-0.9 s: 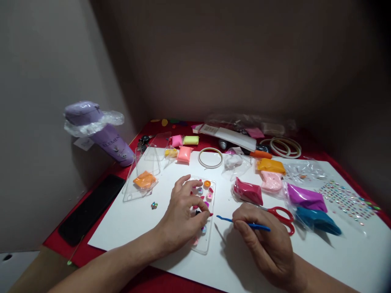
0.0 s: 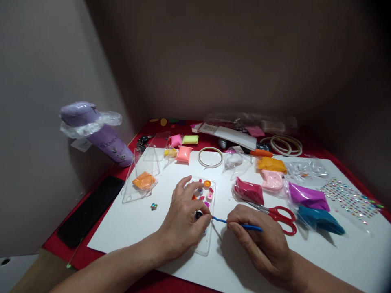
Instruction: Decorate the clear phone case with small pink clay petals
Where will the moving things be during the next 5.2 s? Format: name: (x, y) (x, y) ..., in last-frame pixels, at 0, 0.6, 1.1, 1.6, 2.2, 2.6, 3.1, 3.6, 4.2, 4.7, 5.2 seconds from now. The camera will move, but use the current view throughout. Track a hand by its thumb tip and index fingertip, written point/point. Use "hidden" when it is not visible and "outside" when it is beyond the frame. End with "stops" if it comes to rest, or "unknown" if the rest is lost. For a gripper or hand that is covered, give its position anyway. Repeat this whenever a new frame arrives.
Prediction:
left hand: (206, 213)/(210, 219) (207, 211)/(209, 222) (208, 210)/(207, 222) (208, 211)/(207, 220) (202, 209)/(207, 214) (197, 209)/(207, 211) (194, 212)/(206, 216) stops

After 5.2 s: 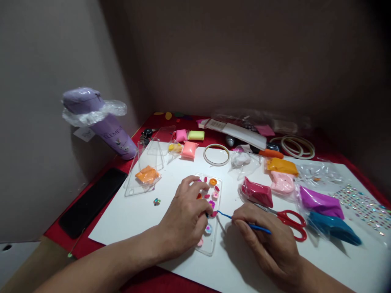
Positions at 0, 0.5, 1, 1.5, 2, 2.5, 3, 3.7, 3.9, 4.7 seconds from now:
blue clay sculpting tool: (244, 223) (246, 228) (243, 230) (241, 231) (243, 229) (246, 228) (243, 226) (243, 228) (242, 227) (239, 227)
right hand: (241, 222)/(236, 228) (241, 229)/(236, 234) (239, 230)/(232, 236) (238, 233)/(232, 237) (240, 229)/(234, 235) (242, 227)/(236, 235) (240, 225)/(234, 230) (239, 226)/(235, 229) (237, 227)/(233, 228) (234, 227)/(229, 229)

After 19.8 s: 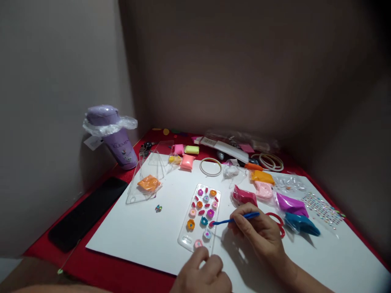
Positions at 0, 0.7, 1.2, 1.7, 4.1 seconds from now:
blue clay sculpting tool: (237, 219) (236, 219) (233, 224) (229, 231) (212, 212)
left hand: (234, 275)/outside (206, 250)/(188, 209) unknown

